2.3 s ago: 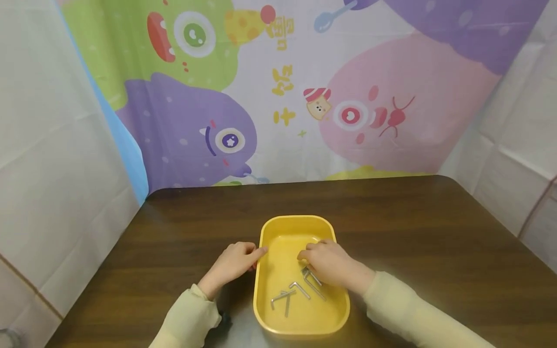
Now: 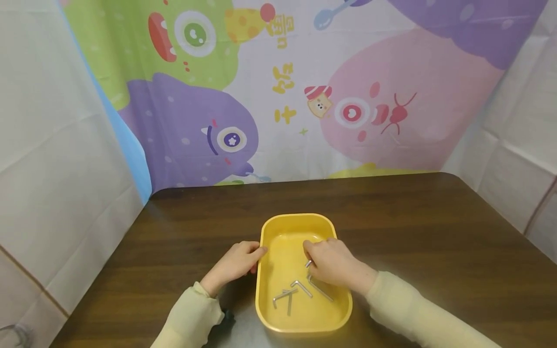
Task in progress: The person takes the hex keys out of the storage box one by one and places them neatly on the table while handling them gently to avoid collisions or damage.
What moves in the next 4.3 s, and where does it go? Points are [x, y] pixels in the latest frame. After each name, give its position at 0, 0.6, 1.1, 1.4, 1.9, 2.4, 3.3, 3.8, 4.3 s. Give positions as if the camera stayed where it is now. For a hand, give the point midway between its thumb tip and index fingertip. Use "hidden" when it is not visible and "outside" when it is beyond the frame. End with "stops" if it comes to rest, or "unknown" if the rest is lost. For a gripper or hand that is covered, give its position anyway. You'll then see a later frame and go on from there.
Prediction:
silver hex key: [312, 264] [312, 262] [314, 255] [316, 253] [326, 244] [334, 233] [353, 239] [361, 249] [363, 256]
right hand: [308, 256] [310, 256] [313, 249] [316, 245] [321, 235] [329, 227] [345, 228] [349, 236] [354, 244]

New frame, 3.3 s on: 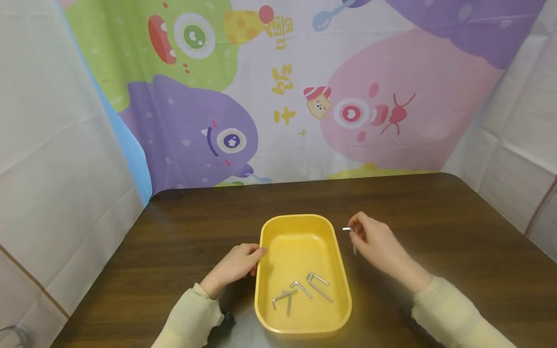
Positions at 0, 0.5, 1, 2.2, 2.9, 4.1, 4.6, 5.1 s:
silver hex key: [352, 239] [361, 250] [363, 257] [367, 263] stops
right hand: [344, 228] [349, 236] [354, 245] [357, 251] [358, 253] [356, 252] [346, 245] [333, 239]

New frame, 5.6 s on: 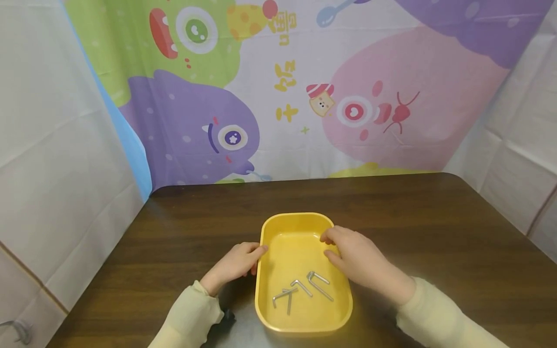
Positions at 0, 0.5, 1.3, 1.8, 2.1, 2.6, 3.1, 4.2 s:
right hand: [319, 243] [308, 261] [307, 271] [307, 276] [308, 279] [310, 283] [312, 283] [312, 277]

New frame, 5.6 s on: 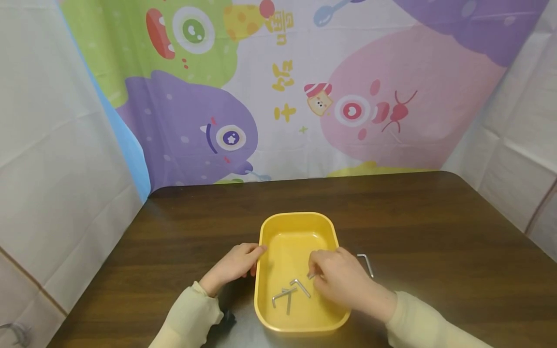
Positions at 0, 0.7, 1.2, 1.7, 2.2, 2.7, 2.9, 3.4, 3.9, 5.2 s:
long silver hex key: [316, 276] [314, 269] [323, 258] [332, 246] [345, 237] [357, 239] [359, 242] [363, 247] [370, 251] [376, 259]
right hand: [313, 270] [314, 260] [318, 246] [325, 233] [337, 224] [345, 225] [346, 227] [351, 232] [357, 231] [363, 245]

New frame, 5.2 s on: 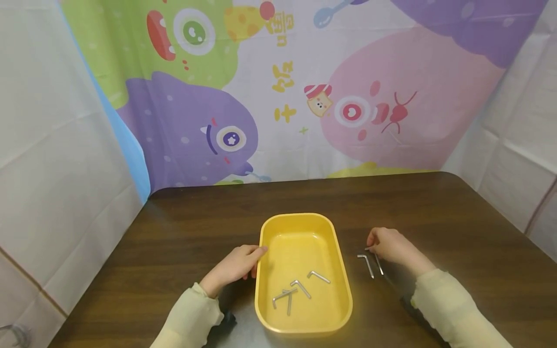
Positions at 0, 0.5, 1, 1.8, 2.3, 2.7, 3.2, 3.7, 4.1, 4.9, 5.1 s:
right hand: [363, 245] [366, 245] [368, 247] [363, 243] [353, 235] [346, 233] [338, 234] [320, 239] [308, 249] [304, 265] [305, 266]

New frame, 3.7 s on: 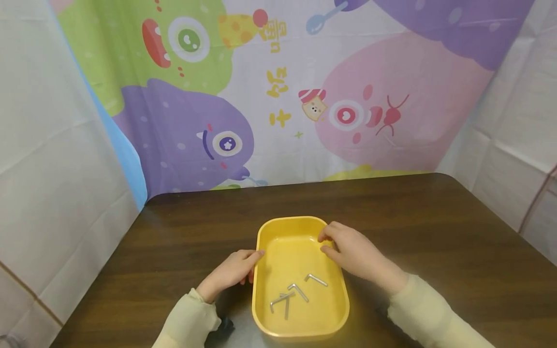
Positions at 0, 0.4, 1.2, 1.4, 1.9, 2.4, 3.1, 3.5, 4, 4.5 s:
right hand: [316, 242] [305, 252] [301, 268] [302, 269] [304, 272] [308, 276] [309, 278] [309, 275] [310, 270] [313, 262]

